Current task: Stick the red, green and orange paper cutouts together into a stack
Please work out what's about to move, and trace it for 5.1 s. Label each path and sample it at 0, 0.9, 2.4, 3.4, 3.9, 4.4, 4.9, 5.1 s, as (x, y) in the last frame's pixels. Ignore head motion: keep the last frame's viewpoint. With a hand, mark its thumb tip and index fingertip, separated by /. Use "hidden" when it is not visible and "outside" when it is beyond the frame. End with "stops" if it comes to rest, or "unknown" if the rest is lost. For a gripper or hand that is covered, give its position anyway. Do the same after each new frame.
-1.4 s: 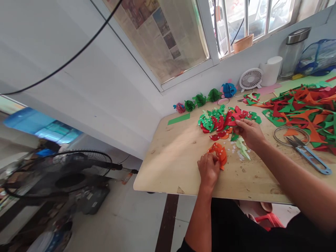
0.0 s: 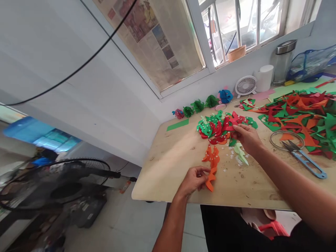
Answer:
orange paper cutout: (211, 178) (213, 134) (212, 135) (211, 141) (216, 140) stops
red paper cutout: (230, 127) (222, 132) (218, 135) (217, 136) hidden hidden hidden hidden
left hand: (213, 183)/(214, 177) (214, 139)/(209, 130) (210, 138)/(213, 134) (206, 140)/(206, 141) (212, 141)/(210, 142) stops
right hand: (233, 126)/(235, 131) (224, 134)/(222, 137) (221, 139)/(221, 142) (219, 141)/(221, 146) (217, 143)/(220, 149) stops

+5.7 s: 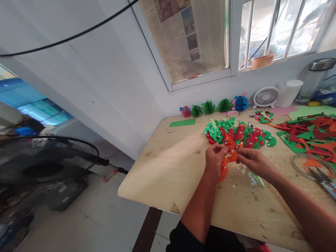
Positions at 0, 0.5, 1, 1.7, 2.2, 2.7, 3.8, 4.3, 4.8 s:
left hand: (230, 147)/(226, 150) (229, 147)/(226, 151) (230, 147)/(226, 151) (229, 147)/(225, 145) (229, 148)/(228, 147) (228, 147)/(228, 143) (235, 150)/(231, 146) stops

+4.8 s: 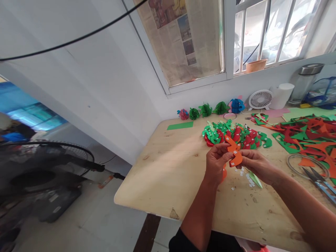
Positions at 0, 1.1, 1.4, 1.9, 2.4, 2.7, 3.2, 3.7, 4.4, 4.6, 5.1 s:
orange paper cutout: (235, 153) (230, 154) (229, 155) (227, 152) (225, 151) (227, 151) stops
left hand: (233, 153)/(229, 147) (227, 149)/(227, 154) (226, 150)/(225, 155) (223, 148)/(222, 153) (219, 146)/(220, 153) (222, 146)/(223, 153) stops
right hand: (237, 158)/(235, 165) (232, 159)/(236, 167) (232, 159)/(235, 167) (229, 161)/(231, 167) (230, 161)/(230, 165) (231, 157)/(231, 162) (232, 160)/(231, 162) (233, 161)/(229, 163) (230, 161)/(230, 165) stops

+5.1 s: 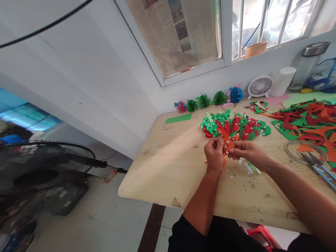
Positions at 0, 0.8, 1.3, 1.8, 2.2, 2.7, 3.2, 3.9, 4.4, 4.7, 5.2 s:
orange paper cutout: (227, 142) (227, 142) (227, 142) (228, 142) (228, 141) (228, 142) (230, 145) (236, 150) stops
left hand: (223, 137)/(224, 144) (223, 137)/(224, 142) (223, 137)/(224, 142) (224, 137)/(225, 143) (224, 138)/(225, 144) (224, 138)/(225, 144) (227, 140)/(227, 146) (236, 144)/(235, 150) (237, 145)/(236, 152) (237, 145)/(236, 151) (240, 147)/(236, 148)
right hand: (228, 151)/(229, 154) (228, 151)/(228, 154) (227, 150)/(230, 155) (227, 151)/(229, 154) (227, 151)/(230, 154) (227, 149)/(231, 154) (230, 145)/(237, 155) (235, 140)/(235, 145) (237, 139)/(236, 141) (237, 139)/(237, 142) (236, 138)/(236, 145)

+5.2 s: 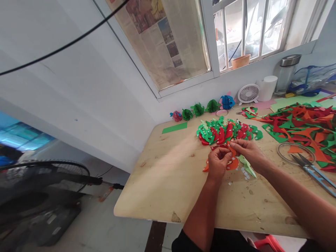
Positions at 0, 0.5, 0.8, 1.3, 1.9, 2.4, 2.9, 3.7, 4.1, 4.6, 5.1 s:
orange paper cutout: (232, 157) (231, 158) (228, 157) (228, 158) (230, 160) (229, 160) (230, 160) (229, 157) (227, 156) (226, 156) (225, 155)
left hand: (234, 153)/(231, 154) (230, 151)/(229, 152) (227, 151)/(227, 151) (227, 151)/(227, 151) (228, 152)/(229, 152) (228, 152)/(229, 152) (228, 153)/(230, 153) (228, 152)/(228, 152) (226, 150)/(225, 150) (224, 149)/(223, 149) (224, 148)/(223, 148)
right hand: (230, 144)/(231, 151) (228, 146)/(228, 150) (230, 146)/(229, 146) (228, 149)/(224, 149) (229, 148)/(228, 151) (229, 149)/(228, 151) (230, 149)/(228, 151) (234, 144)/(232, 146) (247, 139)/(243, 140) (249, 138)/(247, 139) (228, 149)/(229, 155)

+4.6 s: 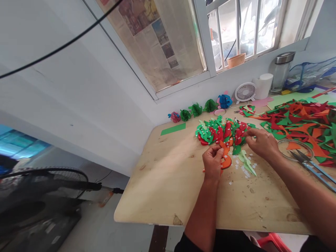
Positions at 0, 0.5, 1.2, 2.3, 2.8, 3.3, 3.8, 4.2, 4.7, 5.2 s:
orange paper cutout: (225, 155) (224, 154) (228, 149) (226, 145) (225, 145) (226, 144) (226, 144) (227, 144) (222, 147) (222, 143)
right hand: (248, 136)/(245, 137) (227, 148)/(228, 154) (229, 143)/(233, 148) (227, 150)/(229, 155) (227, 149)/(228, 154) (227, 150)/(228, 154) (227, 149)/(228, 153) (228, 150)/(230, 154) (226, 148)/(227, 151) (228, 150)/(227, 151)

